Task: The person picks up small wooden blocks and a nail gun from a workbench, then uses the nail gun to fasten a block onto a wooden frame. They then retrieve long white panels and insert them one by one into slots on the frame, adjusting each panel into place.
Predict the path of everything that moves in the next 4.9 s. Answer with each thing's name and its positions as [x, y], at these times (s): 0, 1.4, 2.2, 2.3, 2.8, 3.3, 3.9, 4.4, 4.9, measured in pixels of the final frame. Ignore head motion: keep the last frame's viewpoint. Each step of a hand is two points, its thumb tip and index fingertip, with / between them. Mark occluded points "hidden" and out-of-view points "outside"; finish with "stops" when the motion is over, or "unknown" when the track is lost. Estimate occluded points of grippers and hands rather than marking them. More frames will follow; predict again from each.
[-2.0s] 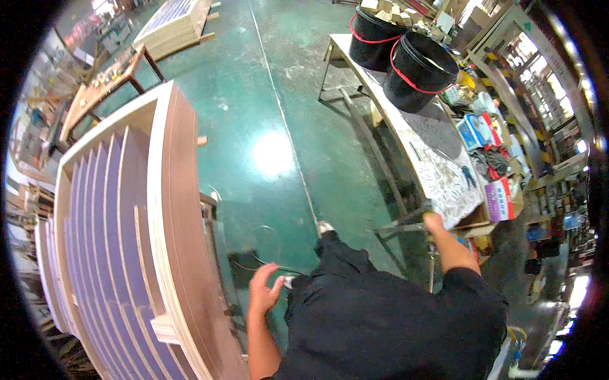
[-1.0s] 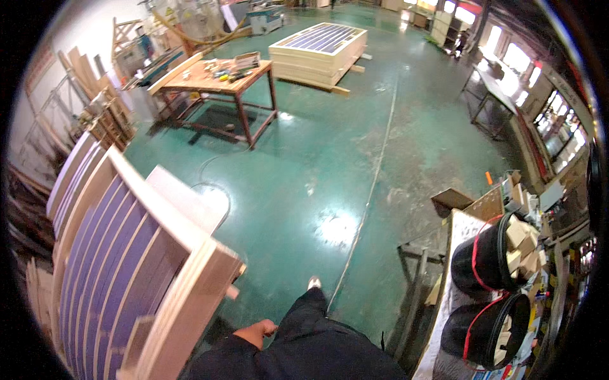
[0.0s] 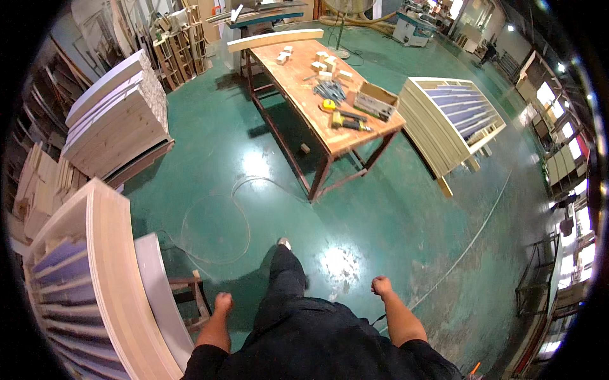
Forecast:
yellow-green nail gun: [348, 121] [348, 121] [348, 121] [348, 121] [348, 121] [346, 128] [273, 180] [162, 135] [148, 124]
small plywood block: hidden [324, 77] [273, 76] [268, 78] [280, 68] [269, 73] [277, 77] [240, 97] [126, 152]
small plywood block: hidden [326, 76] [275, 71] [269, 73] [282, 68] [274, 76] [272, 77] [224, 93] [116, 138]
left hand: [236, 300]/[235, 302] [314, 74]/[321, 70] [275, 68]/[278, 77] [275, 71]/[277, 78] [283, 56]/[288, 75] [272, 55]/[284, 79] [281, 62]/[282, 82] [239, 79]/[229, 105] [115, 127]/[115, 152]
right hand: [372, 281]/[370, 282] [323, 78]/[339, 76] [268, 68]/[284, 67] [262, 70]/[276, 67] [279, 70]/[291, 64] [345, 136]/[346, 129] [264, 175]/[267, 186] [174, 130]/[173, 131] [154, 126]/[153, 124]

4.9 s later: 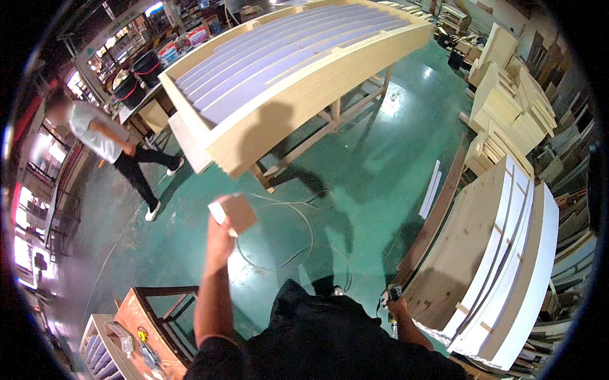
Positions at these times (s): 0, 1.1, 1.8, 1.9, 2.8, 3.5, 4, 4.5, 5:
yellow-green nail gun: [394, 298] [419, 159] [404, 144] [407, 145] [421, 137] [422, 116] [427, 121] [421, 107] [412, 107]
small plywood block: [224, 211] [318, 42] [331, 47] [331, 52] [334, 47] stops
small plywood block: [240, 215] [317, 51] [320, 56] [321, 62] [376, 36] [375, 40] [378, 37] [378, 36] [388, 32]
left hand: [223, 219]/[226, 199] [326, 43]/[311, 50] [333, 51]/[322, 54] [333, 55]/[322, 60] [381, 34]/[369, 26] [378, 32]/[371, 33] [390, 42]/[374, 31] [391, 43]/[375, 30] [396, 39]/[382, 23]
right hand: [387, 302]/[391, 303] [413, 167]/[414, 168] [407, 153]/[405, 150] [409, 153]/[408, 151] [420, 144]/[420, 145] [424, 122]/[423, 122] [428, 127]/[425, 127] [423, 113]/[422, 114] [411, 112]/[410, 110]

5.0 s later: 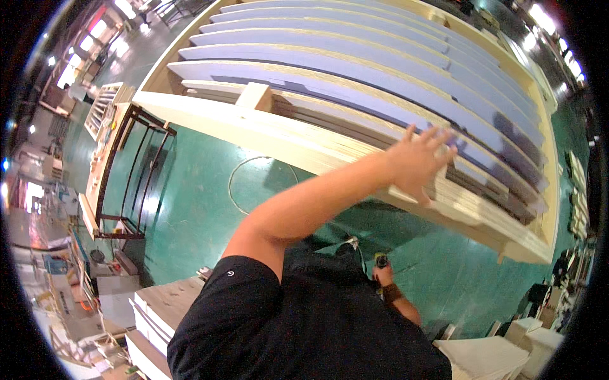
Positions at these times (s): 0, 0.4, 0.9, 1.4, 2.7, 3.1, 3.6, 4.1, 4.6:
yellow-green nail gun: [382, 264] [363, 266] [322, 227] [265, 120] [252, 93] [257, 95] [275, 102] [318, 156] [484, 236]
small plywood block: [433, 173] [421, 152] stops
left hand: [425, 200]/[453, 149] [247, 137]/[269, 87] [234, 134]/[265, 98] [239, 131]/[269, 98] [242, 129]/[265, 98] [240, 131]/[267, 99] [239, 131]/[267, 98] [236, 131]/[264, 95] [231, 112]/[254, 76]
right hand: [374, 264]/[381, 261] [354, 266]/[356, 271] [307, 235]/[329, 232] [261, 140]/[267, 112] [245, 114]/[249, 100] [252, 113]/[254, 102] [268, 122]/[274, 106] [311, 180]/[322, 155] [478, 260]/[488, 224]

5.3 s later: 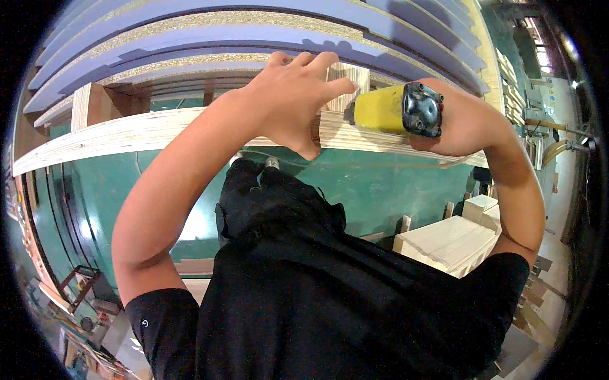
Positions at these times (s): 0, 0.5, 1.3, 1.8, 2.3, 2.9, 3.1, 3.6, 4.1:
yellow-green nail gun: [396, 109] [391, 103] [412, 116] [389, 209] [339, 222] [264, 180] [208, 170] [114, 185] [57, 207]
left hand: [300, 143]/[353, 83] [302, 143]/[350, 84] [298, 144]/[351, 85] [292, 144]/[344, 85] [309, 150]/[352, 116] [167, 242]/[169, 240] [139, 246]/[146, 248] [152, 279]/[158, 280] [113, 256]/[117, 255]
right hand: [417, 142]/[397, 115] [406, 142]/[386, 104] [418, 150]/[403, 113] [397, 232]/[388, 209] [328, 218]/[329, 220] [258, 192]/[271, 183] [205, 185]/[213, 170] [116, 193]/[123, 190] [59, 207]/[57, 202]

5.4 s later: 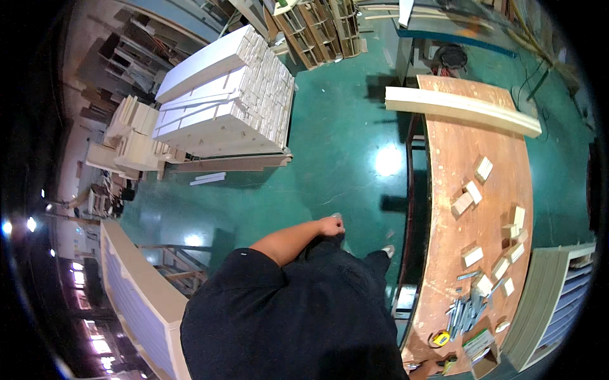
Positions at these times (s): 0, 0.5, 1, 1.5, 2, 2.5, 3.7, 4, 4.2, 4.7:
pair of long white panels: [205, 72] [205, 72] [205, 72] [205, 72] [211, 74] [210, 77] [210, 76] [210, 74] [212, 73] [227, 70]
left hand: [344, 232]/[341, 230] [331, 216]/[329, 217] [254, 199]/[255, 204] [253, 200]/[255, 202] [251, 182]/[254, 184] [248, 171]/[253, 175] [250, 72]/[259, 85] [252, 67]/[260, 79] [254, 68]/[262, 80] [272, 67]/[279, 78]
right hand: [442, 356]/[443, 363] [413, 278]/[414, 282] [343, 166]/[344, 167] [264, 85]/[270, 69] [251, 70]/[255, 56] [251, 79]/[253, 66] [271, 53]/[272, 62] [260, 56]/[264, 70] [261, 57]/[264, 71] [277, 53]/[280, 66]

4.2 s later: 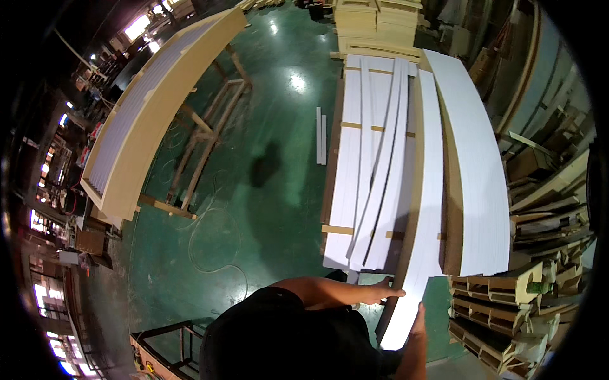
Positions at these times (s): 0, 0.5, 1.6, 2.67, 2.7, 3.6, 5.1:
pair of long white panels: [429, 198] [424, 237] [426, 230] [407, 249] [406, 248] [412, 239] [204, 197]
left hand: [403, 292]/[396, 281] [391, 320]/[387, 310] [408, 198]/[417, 210] [417, 200]/[422, 203] [418, 199]/[423, 201] [394, 188]/[411, 194] [133, 205]/[154, 188]
right hand: [422, 301]/[402, 297] [411, 331]/[401, 319] [400, 331]/[384, 331] [384, 370]/[378, 358] [386, 367]/[380, 354] outside [375, 188]/[369, 197]

